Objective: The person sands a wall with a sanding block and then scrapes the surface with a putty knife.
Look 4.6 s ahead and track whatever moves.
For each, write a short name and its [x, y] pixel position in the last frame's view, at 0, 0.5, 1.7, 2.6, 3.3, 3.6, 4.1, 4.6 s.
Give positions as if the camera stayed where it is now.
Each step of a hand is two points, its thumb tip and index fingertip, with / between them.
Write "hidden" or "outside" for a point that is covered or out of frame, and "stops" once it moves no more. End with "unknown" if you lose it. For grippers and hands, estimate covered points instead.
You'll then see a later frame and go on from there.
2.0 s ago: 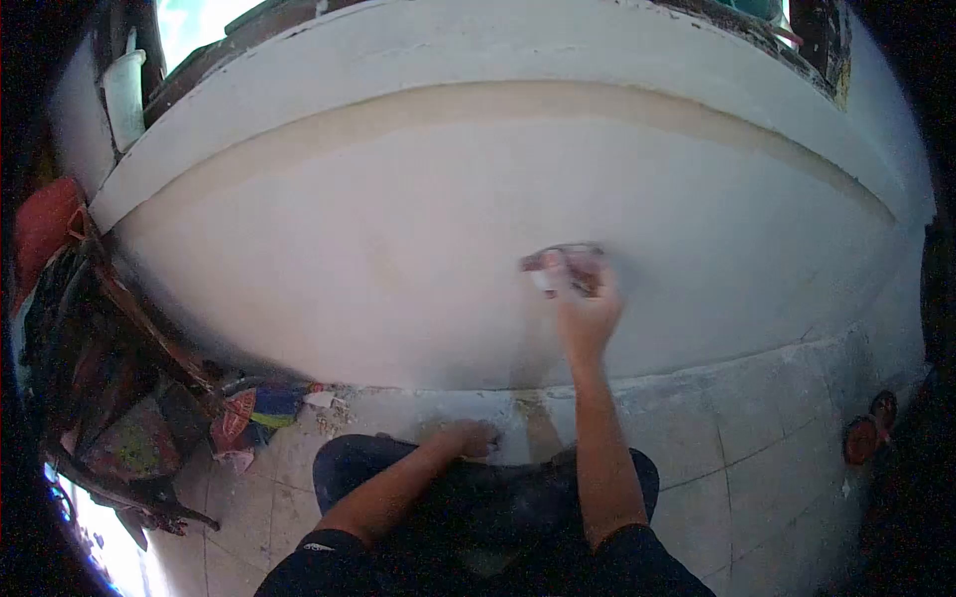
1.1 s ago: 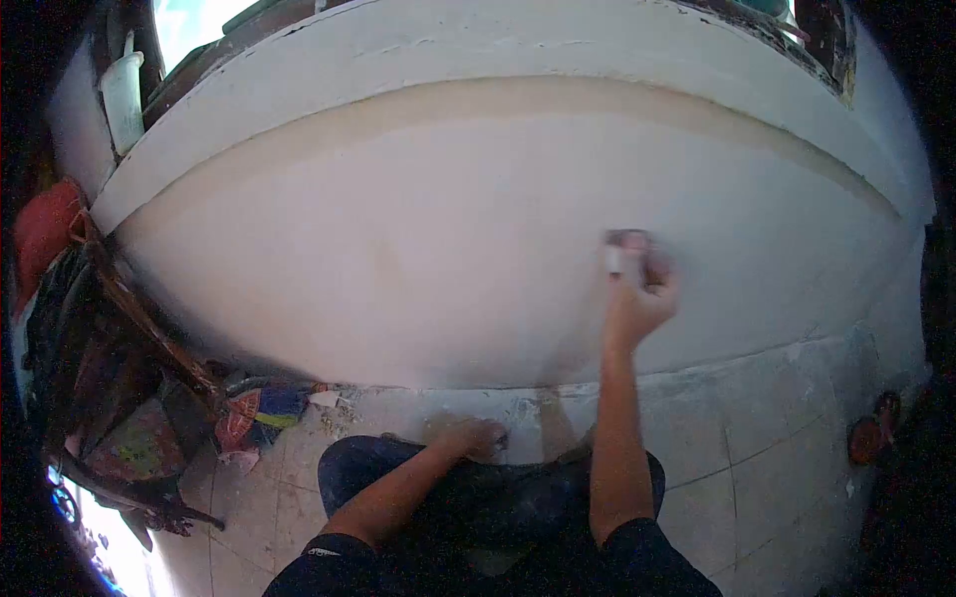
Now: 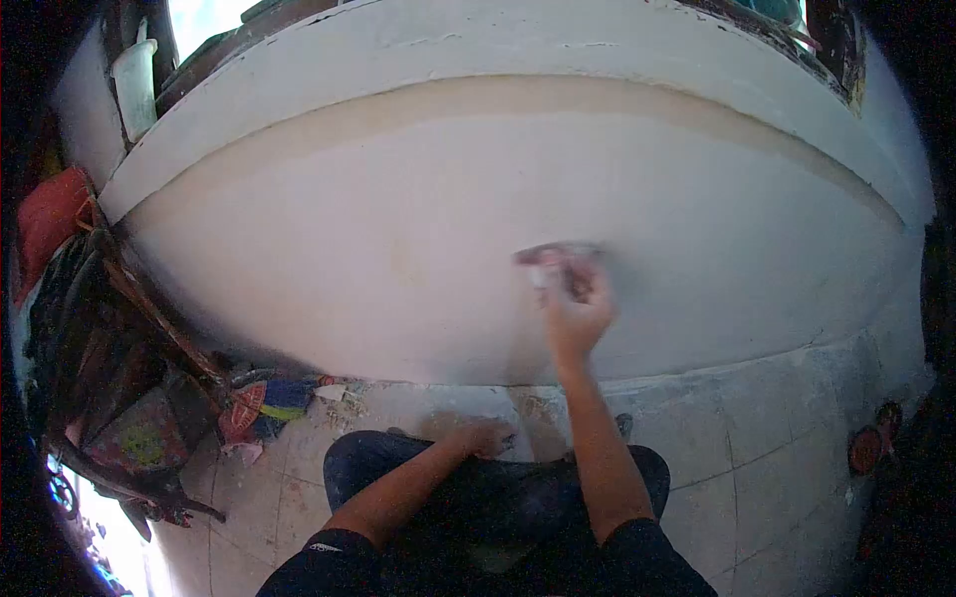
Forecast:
brown sanding block: [560, 257] [642, 241] [565, 254] [604, 242] [606, 239] [583, 248] [545, 255] [536, 258]
right hand: [573, 254]/[584, 257] [642, 235]/[646, 241] [568, 252]/[563, 245] [609, 237]/[599, 229] [613, 238]/[603, 232] [600, 243]/[587, 238] [557, 251]/[550, 247] [546, 252]/[538, 251]

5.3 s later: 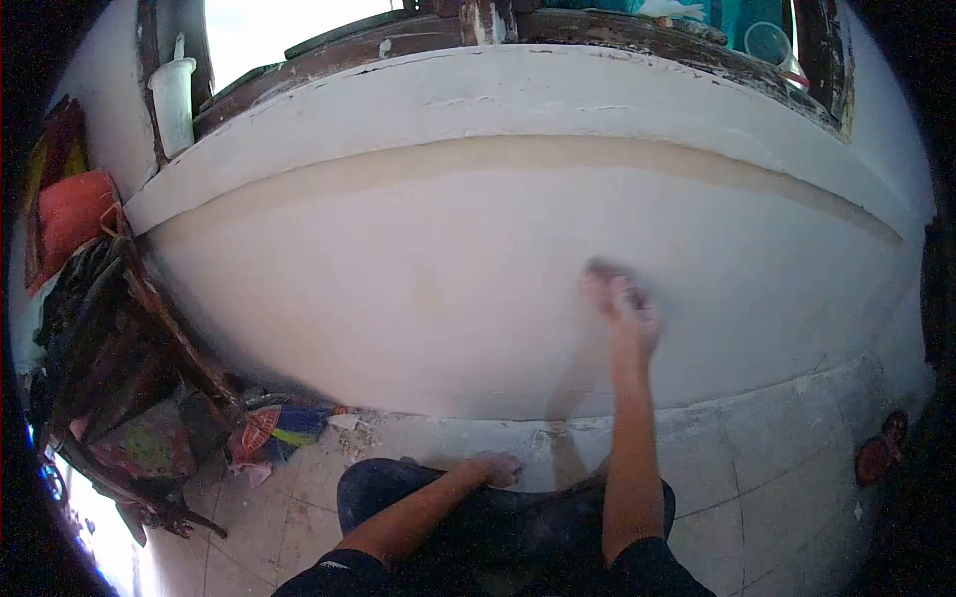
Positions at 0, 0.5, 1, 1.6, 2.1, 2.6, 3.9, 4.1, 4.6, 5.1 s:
brown sanding block: [615, 279] [645, 276] [663, 273] [639, 282] [635, 282] [666, 279] [648, 278] [619, 286] [584, 303] [567, 317]
left hand: [511, 475]/[512, 468] [506, 465]/[514, 450] [514, 472]/[514, 461] [529, 473]/[520, 463] [527, 475]/[520, 462] [521, 475]/[516, 462] [515, 478]/[514, 465] [514, 475]/[515, 466] [690, 543]/[694, 521] [802, 503]/[803, 478]
right hand: [615, 278]/[604, 274] [648, 271]/[638, 264] [669, 269]/[653, 259] [646, 274]/[633, 264] [637, 276]/[625, 267] [668, 278]/[653, 264] [639, 272]/[630, 266] [627, 283]/[616, 276] [593, 293]/[579, 287] [574, 306]/[558, 293]

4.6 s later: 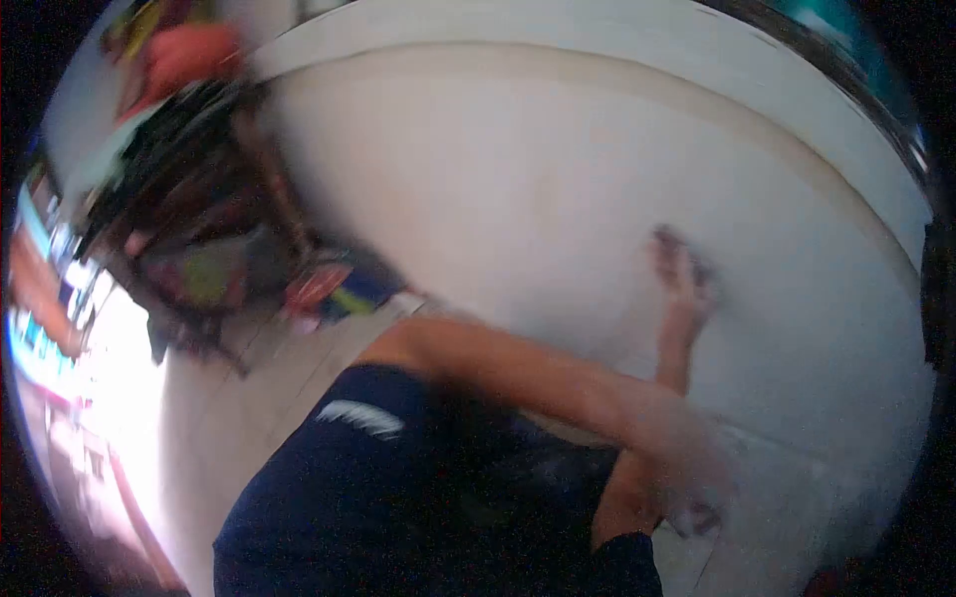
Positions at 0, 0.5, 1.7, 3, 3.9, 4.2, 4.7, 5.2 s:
brown sanding block: [681, 255] [664, 254] [656, 248] [704, 263] [768, 272] [679, 245] [666, 242] [658, 243]
left hand: [680, 536]/[692, 517] [784, 556]/[797, 530] [515, 395]/[511, 385] [523, 392]/[523, 384] stops
right hand: [693, 248]/[680, 239] [675, 243]/[664, 229] [669, 240]/[657, 237] [718, 254]/[697, 244] [777, 268]/[762, 251] [696, 241]/[684, 239] [678, 234]/[668, 233] [669, 234]/[659, 236]

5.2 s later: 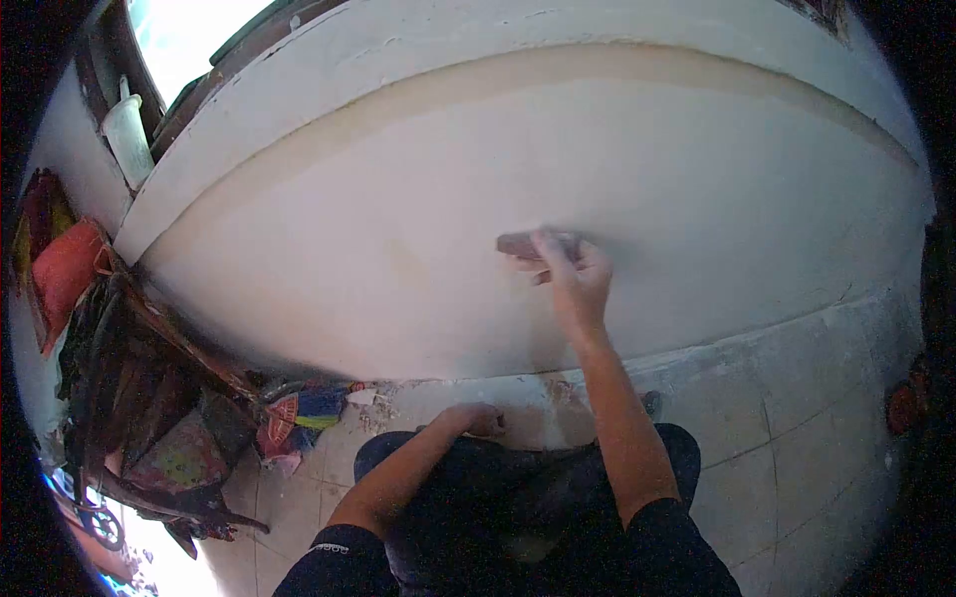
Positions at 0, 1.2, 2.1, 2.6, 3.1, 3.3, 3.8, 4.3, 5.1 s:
brown sanding block: [538, 245] [661, 215] [644, 216] [651, 214] [609, 220] [654, 210] [613, 210] [653, 204] [565, 232]
right hand: [544, 231]/[537, 236] [668, 199]/[654, 198] [652, 202]/[631, 197] [662, 196]/[635, 195] [626, 207]/[594, 206] [670, 200]/[640, 189] [628, 201]/[599, 193] [668, 201]/[642, 183] [585, 221]/[556, 217]

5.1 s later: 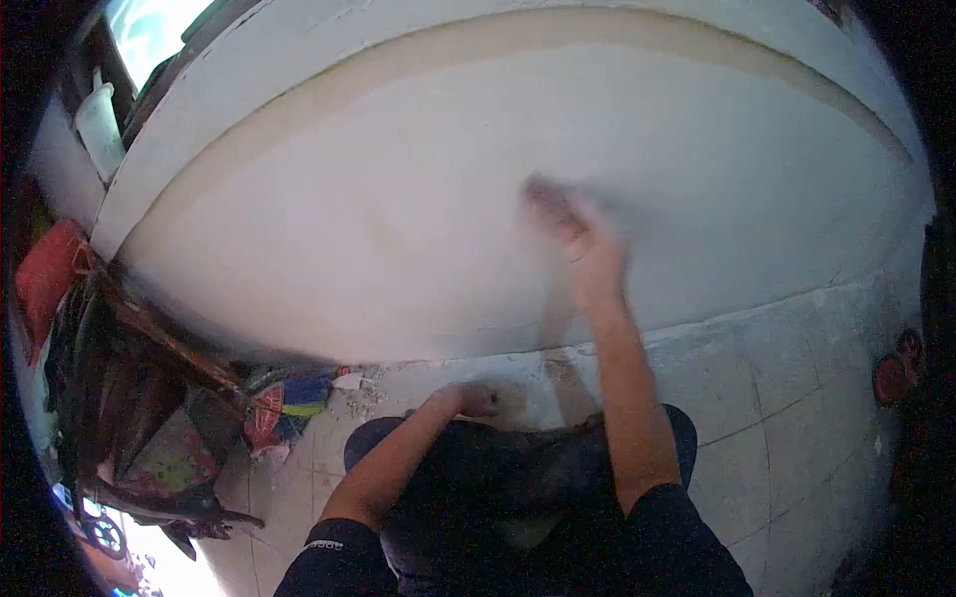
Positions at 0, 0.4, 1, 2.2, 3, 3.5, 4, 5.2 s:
brown sanding block: [559, 201] [517, 224] [529, 220] [654, 189] [569, 205] [572, 208] [565, 203] [503, 236]
right hand: [580, 189]/[549, 186] [544, 216]/[530, 212] [544, 208]/[516, 203] [663, 187]/[653, 166] [601, 204]/[602, 192] [577, 200]/[567, 196] [566, 196]/[558, 193] [511, 222]/[510, 226]

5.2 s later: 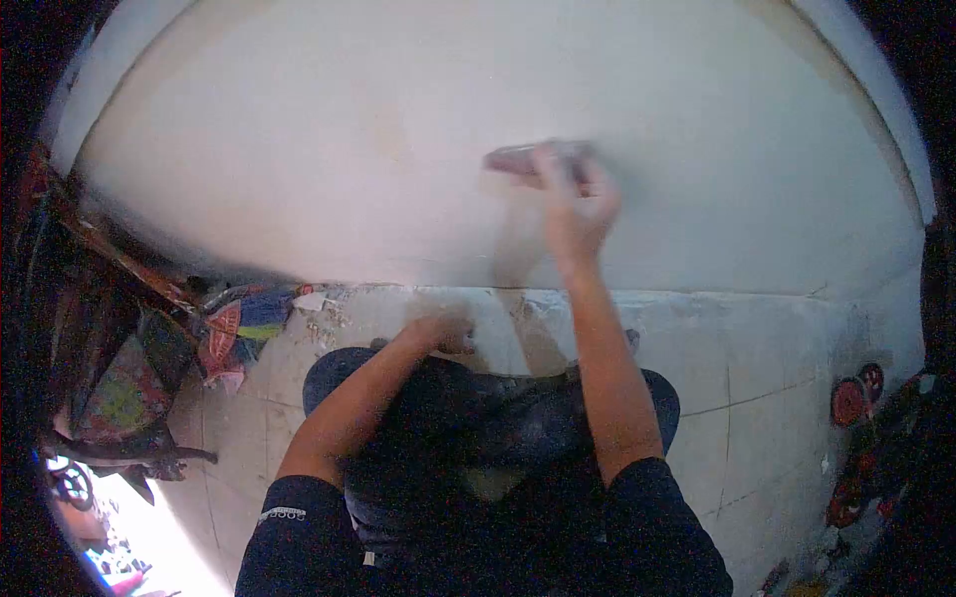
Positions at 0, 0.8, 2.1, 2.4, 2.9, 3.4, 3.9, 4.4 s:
brown sanding block: [538, 160] [691, 157] [565, 140] [707, 150] [700, 154] [615, 131] [613, 124] [570, 143]
right hand: [552, 146]/[546, 151] [702, 143]/[695, 141] [572, 136]/[568, 136] [713, 135]/[701, 130] [716, 140]/[704, 134] [628, 116]/[616, 117] [626, 111]/[612, 111] [573, 124]/[573, 141]

